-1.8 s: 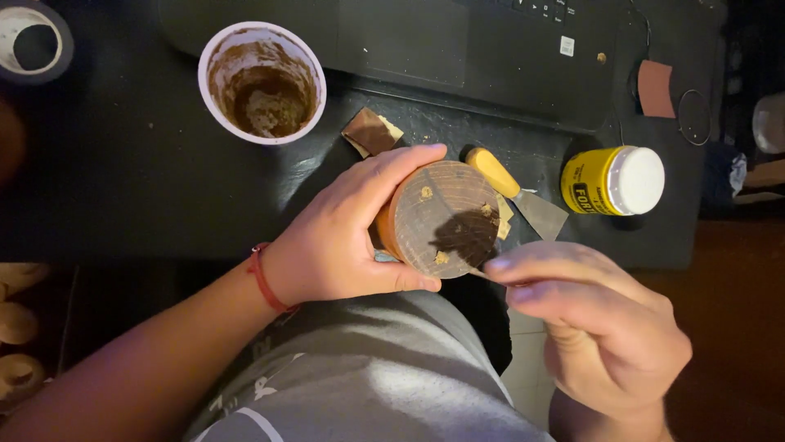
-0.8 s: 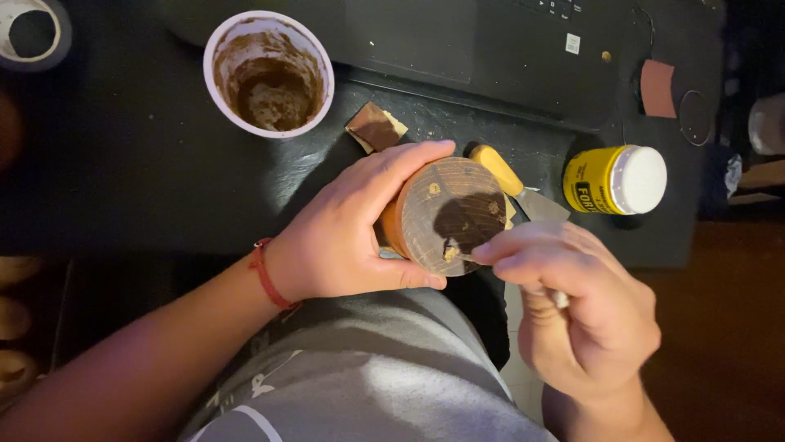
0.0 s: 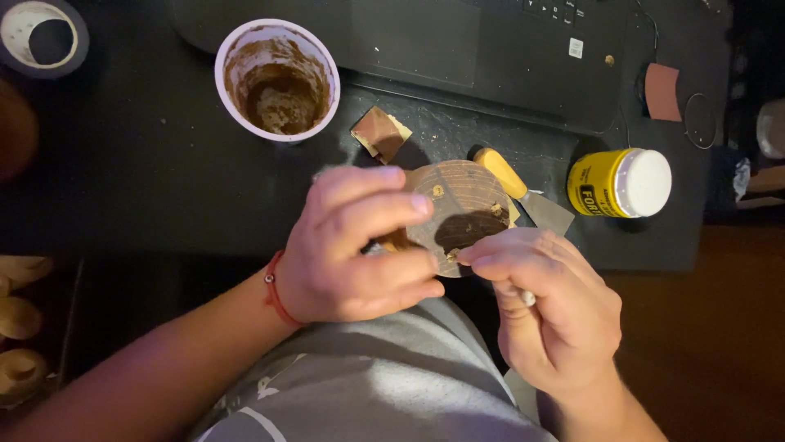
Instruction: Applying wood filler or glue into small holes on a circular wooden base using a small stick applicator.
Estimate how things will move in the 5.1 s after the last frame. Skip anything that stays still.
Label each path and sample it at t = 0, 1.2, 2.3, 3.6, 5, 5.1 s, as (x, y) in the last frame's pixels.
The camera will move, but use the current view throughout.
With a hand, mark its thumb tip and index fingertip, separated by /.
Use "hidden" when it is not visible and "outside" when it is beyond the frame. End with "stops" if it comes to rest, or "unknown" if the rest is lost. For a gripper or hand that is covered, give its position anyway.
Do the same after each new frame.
thin wooden stick applicator: (486, 274) (502, 270) (510, 285) (479, 289) (511, 265) (510, 267)
left hand: (447, 282)/(427, 260) (437, 276)/(443, 253) (442, 251)/(439, 259) (437, 255)/(444, 256) (440, 257)/(440, 266) (443, 256)/(439, 265)
right hand: (504, 277)/(480, 271) (528, 270)/(506, 267) (535, 283)/(515, 285) (499, 294)/(475, 279) (537, 265)/(528, 261) (531, 267)/(522, 263)

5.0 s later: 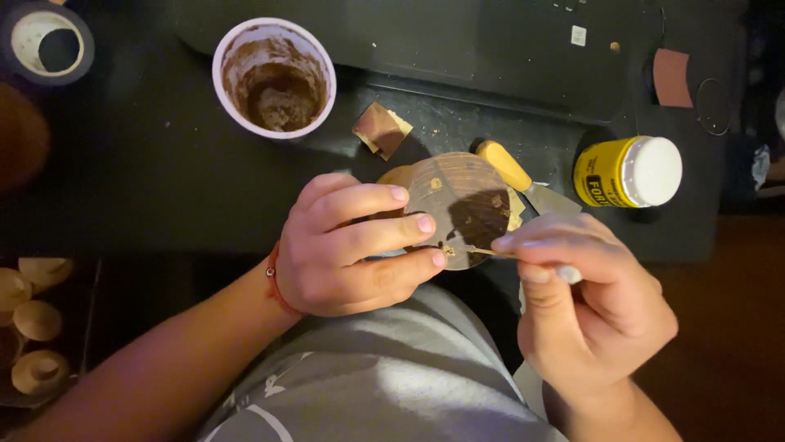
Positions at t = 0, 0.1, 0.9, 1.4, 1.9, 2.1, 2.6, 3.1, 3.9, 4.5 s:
thin wooden stick applicator: (508, 257) (508, 259) (474, 266) (515, 265) (466, 283) (463, 283) (479, 284) (496, 273) (487, 270) (537, 270)
left hand: (439, 251)/(438, 259) (442, 250)/(438, 259) (428, 258)/(440, 262) (432, 254)/(437, 264) (432, 258)/(439, 262) (433, 255)/(439, 264) (436, 259)/(449, 262) (431, 250)/(439, 261) (424, 255)/(438, 262) (463, 264)/(459, 260)
right hand: (534, 256)/(525, 252) (528, 258)/(519, 254) (492, 274)/(486, 262) (526, 266)/(552, 275) (468, 295)/(482, 306) (463, 291)/(470, 299) (481, 294)/(492, 301) (505, 280)/(510, 278) (511, 276)/(494, 297) (560, 277)/(541, 293)

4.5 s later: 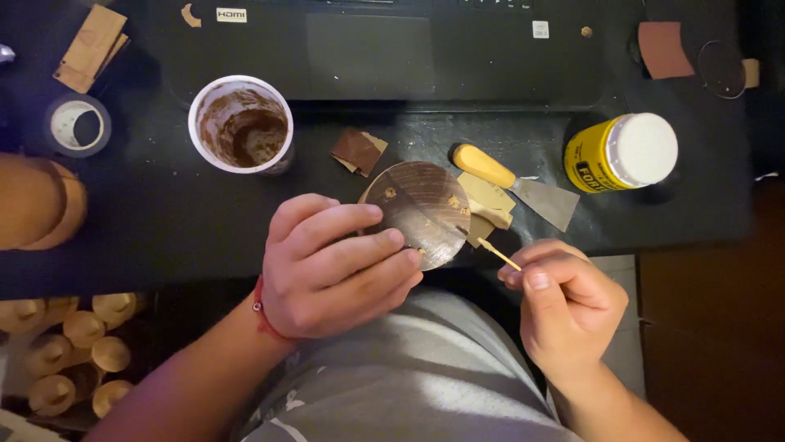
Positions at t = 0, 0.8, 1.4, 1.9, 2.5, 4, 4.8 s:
thin wooden stick applicator: (513, 264) (511, 277) (510, 280) (508, 283) (506, 295) (500, 282) (507, 287)
left hand: (419, 264)/(414, 261) (390, 265)/(399, 271) (407, 256)/(410, 264) (405, 264)/(402, 262) (421, 287)/(424, 251) (413, 271)/(405, 259) (424, 266)/(412, 269)
right hand: (533, 268)/(521, 286) (533, 284)/(518, 296) (529, 285)/(518, 298) (531, 295)/(521, 306) (528, 305)/(519, 316) (520, 289)/(513, 302) (528, 295)/(520, 307)

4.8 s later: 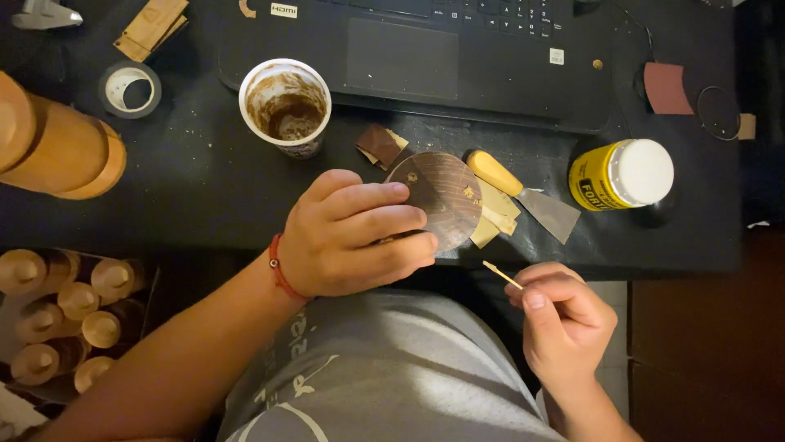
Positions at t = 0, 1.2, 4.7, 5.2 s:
thin wooden stick applicator: (512, 281) (508, 294) (529, 363) (507, 441)
left hand: (440, 245)/(429, 246) (418, 252)/(424, 237) unknown
right hand: (531, 288)/(522, 301) (528, 303)/(518, 315) (537, 377)/(542, 385) outside

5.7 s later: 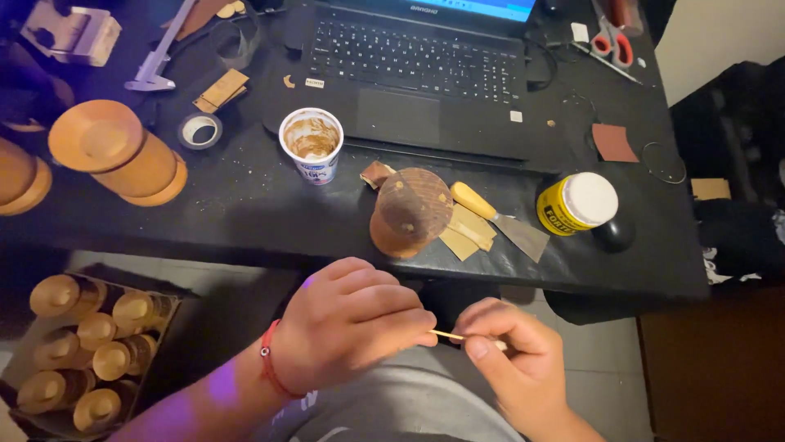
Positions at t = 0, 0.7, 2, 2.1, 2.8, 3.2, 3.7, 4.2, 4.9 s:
thin wooden stick applicator: (461, 338) (443, 235) (433, 228) (439, 225) (435, 221) (434, 221) (506, 197) (484, 201) (482, 203)
left hand: (435, 336)/(429, 322) (418, 264)/(384, 138) (409, 256)/(400, 159) (409, 256)/(400, 159) (408, 251)/(399, 158) (406, 252)/(398, 158) (410, 255)/(403, 159) (409, 264)/(409, 167) (407, 258)/(412, 170)
right hand: (466, 340)/(468, 344) (445, 232)/(440, 232) (430, 223)/(429, 228) (434, 220)/(432, 226) (429, 215)/(428, 224) (429, 214)/(428, 225) (495, 194)/(500, 201) (479, 200)/(484, 200) (474, 201)/(478, 204)

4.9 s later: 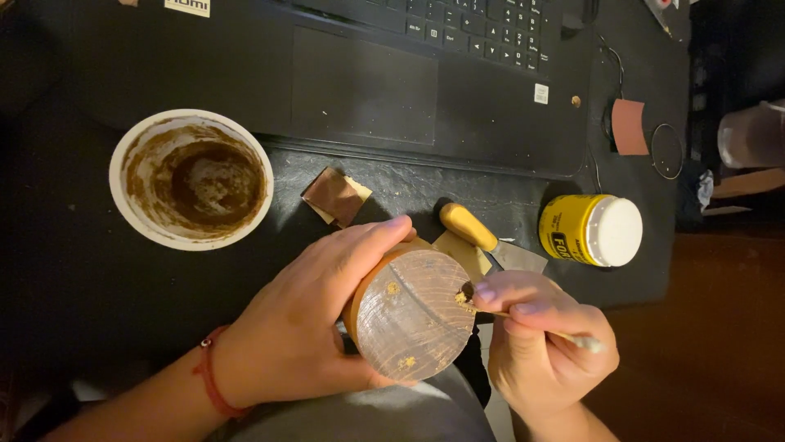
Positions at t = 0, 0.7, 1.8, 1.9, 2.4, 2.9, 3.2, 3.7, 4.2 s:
thin wooden stick applicator: (532, 324) (537, 327) (534, 319) (536, 322) (530, 324) (520, 328) (523, 311) (531, 315) (505, 282)
left hand: (404, 383)/(407, 224) (405, 384)/(412, 235) stops
right hand: (520, 317)/(523, 318) (526, 319)/(533, 318) (527, 316)/(531, 314) (531, 318)/(536, 313) (520, 309)/(526, 315) (501, 311)/(502, 313) (510, 303)/(514, 306) (526, 314)/(532, 310) (505, 282)/(503, 278)

